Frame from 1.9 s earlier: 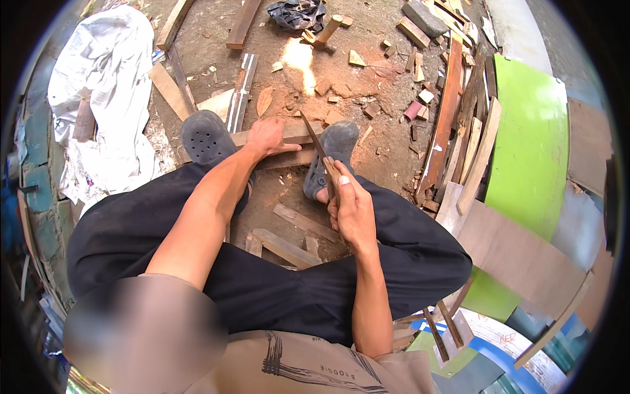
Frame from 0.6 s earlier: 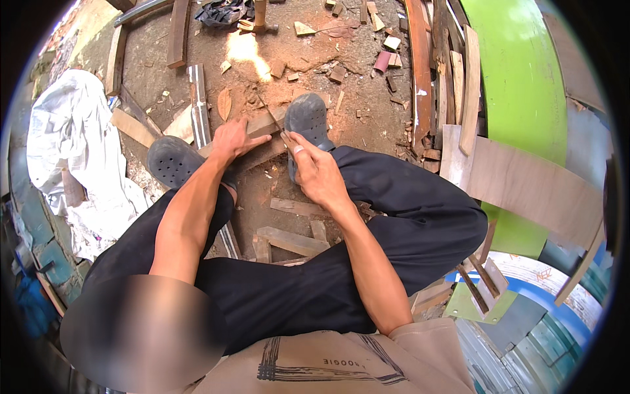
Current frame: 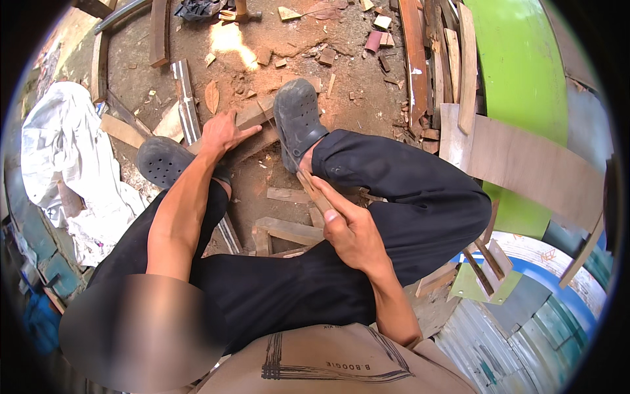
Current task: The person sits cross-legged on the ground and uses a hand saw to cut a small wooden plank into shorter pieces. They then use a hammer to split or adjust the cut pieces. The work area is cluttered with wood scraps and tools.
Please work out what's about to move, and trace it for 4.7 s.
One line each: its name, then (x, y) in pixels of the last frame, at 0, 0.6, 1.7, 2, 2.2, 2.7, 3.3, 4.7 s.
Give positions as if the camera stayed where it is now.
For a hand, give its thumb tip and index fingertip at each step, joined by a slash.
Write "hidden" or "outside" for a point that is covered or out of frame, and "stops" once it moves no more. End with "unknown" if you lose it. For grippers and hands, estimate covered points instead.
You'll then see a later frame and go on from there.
hand saw with wooden handle: (294, 167) (269, 115) (288, 155) (302, 174) (294, 152) (292, 158) (273, 129) (273, 121)
right hand: (314, 196)/(309, 173) (290, 155)/(288, 138) (304, 191)/(301, 163) (324, 219)/(317, 187) (323, 201)/(316, 173) (320, 206)/(315, 176) (301, 175)/(303, 143) (292, 165)/(291, 135)

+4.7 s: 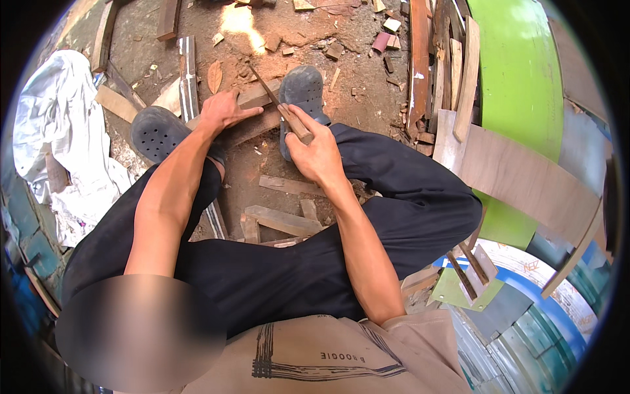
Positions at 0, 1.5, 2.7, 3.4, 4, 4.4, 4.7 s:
hand saw with wooden handle: (278, 103) (298, 150) (385, 157) (398, 162) (359, 64) (353, 86) (353, 86)
short notched wooden plank: (236, 105) (235, 104) (230, 101) (220, 112) (220, 118) (238, 116) (241, 117)
left hand: (261, 115)/(235, 98) (259, 111)/(231, 94) (248, 106)/(236, 83) (244, 105)/(230, 93) (240, 121)/(231, 106) (242, 125)/(233, 109) (245, 128)/(235, 112)
right hand: (293, 150)/(294, 120) (312, 197)/(316, 154) (348, 180)/(361, 148) (366, 171)/(376, 134) (382, 118)/(375, 96) (314, 36)/(302, 15) outside

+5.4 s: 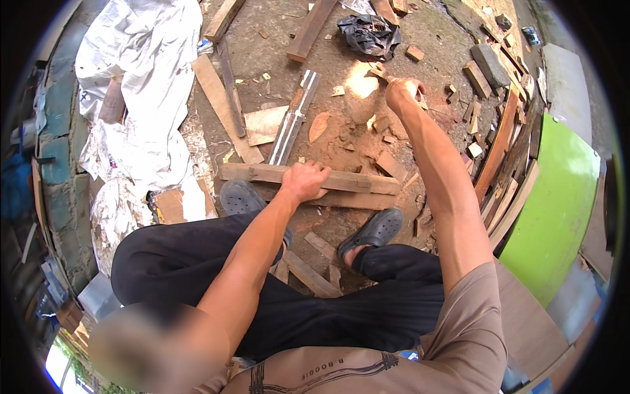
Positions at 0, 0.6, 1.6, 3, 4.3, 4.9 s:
claw hammer with wooden handle: (390, 82) (403, 131) (399, 226) (409, 223) (435, 233) (437, 247)
short notched wooden plank: (325, 179) (313, 170) (353, 179) (359, 179) stops
left hand: (324, 193)/(322, 173) (331, 185)/(323, 165) (368, 188)/(364, 171) (358, 191)/(360, 174) stops
right hand: (398, 100)/(404, 93) (406, 150)/(411, 151) (392, 238)/(394, 236) (399, 229)/(398, 238) (425, 227)/(421, 228) (424, 228)/(418, 234)

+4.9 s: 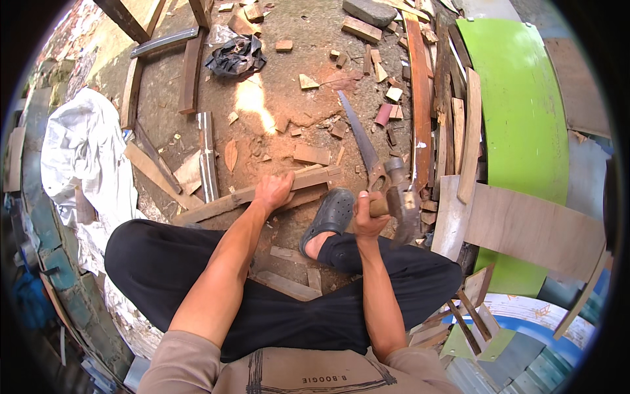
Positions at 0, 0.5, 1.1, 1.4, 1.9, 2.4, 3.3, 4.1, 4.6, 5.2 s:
claw hammer with wooden handle: (384, 204) (393, 182) (370, 195) (355, 200) (350, 188) (366, 176) (340, 183) (341, 192) (356, 182) (333, 190)
short notched wooden plank: (287, 184) (289, 185) (276, 183) (271, 190) (272, 189) (273, 191) hidden hidden (275, 189) (271, 188)
left hand: (290, 194)/(286, 180) (299, 194)/(293, 170) (281, 200)/(262, 172) (278, 203)/(257, 176) (278, 203)/(259, 174) (273, 207)/(263, 174) unknown
right hand: (357, 193)/(357, 202) (372, 191)/(372, 201) (351, 207)/(353, 218) (334, 204)/(338, 208) (330, 194)/(332, 201) (342, 179)/(342, 187) (331, 196)/(334, 201) (331, 196)/(336, 196) (341, 199)/(343, 210) (325, 203)/(330, 205)

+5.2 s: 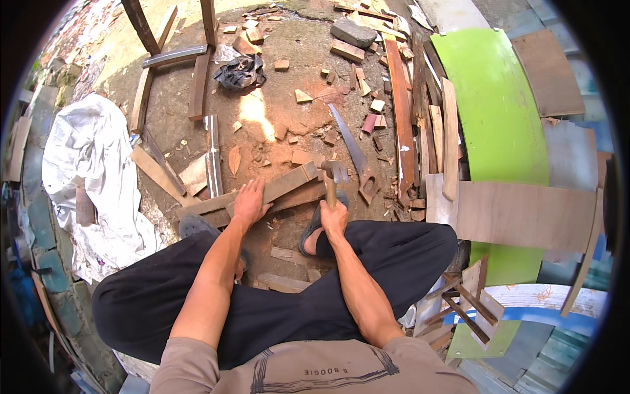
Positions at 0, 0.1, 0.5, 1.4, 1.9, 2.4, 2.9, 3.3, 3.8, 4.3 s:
claw hammer with wooden handle: (331, 188) (346, 180) (329, 182) (348, 188) (351, 212) (345, 202) (336, 191) (340, 165) (333, 169) (325, 179)
left hand: (272, 204)/(264, 178) (272, 204)/(264, 177) (271, 205)/(265, 177) (274, 204)/(264, 179) (259, 188)/(255, 179) (255, 199)/(252, 183) (257, 203)/(255, 188) stops
right hand: (324, 199)/(328, 202) (331, 186)/(334, 192) (321, 198)/(324, 200) (333, 198)/(336, 207) (335, 222)/(338, 231) (331, 211)/(333, 221) (313, 192)/(319, 195) (323, 175)/(325, 184) (322, 179)/(325, 188) (318, 192)/(322, 199)

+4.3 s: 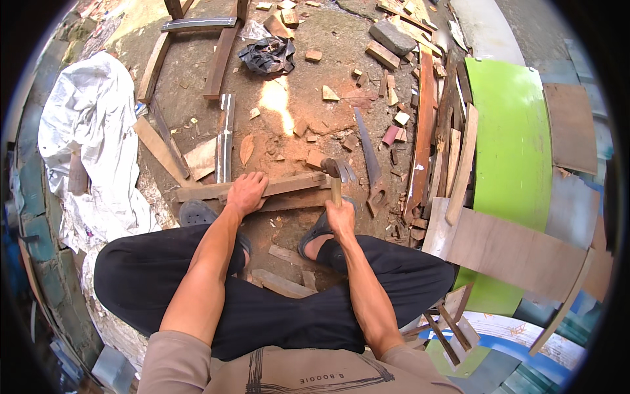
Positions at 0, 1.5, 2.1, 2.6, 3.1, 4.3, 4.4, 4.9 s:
claw hammer with wooden handle: (337, 187) (371, 206) (345, 198) (381, 209) (335, 199) hidden hidden hidden
short notched wooden plank: (277, 186) (275, 186) (276, 184) (274, 183) (274, 182) (324, 236) (329, 240) (336, 255)
left hand: (262, 198)/(263, 183) (263, 196)/(263, 182) (266, 197)/(266, 183) (263, 195)/(262, 180) (260, 192)/(261, 177) (271, 246)/(291, 217) (273, 250)/(297, 221) (266, 266)/(299, 234)
right hand: (328, 200)/(330, 207) (346, 188)/(345, 193) (341, 193)/(344, 198) (353, 187)/(351, 195) (327, 209)/(328, 213) (425, 213)/(407, 179) (425, 236)/(410, 195) (436, 282)/(409, 221)

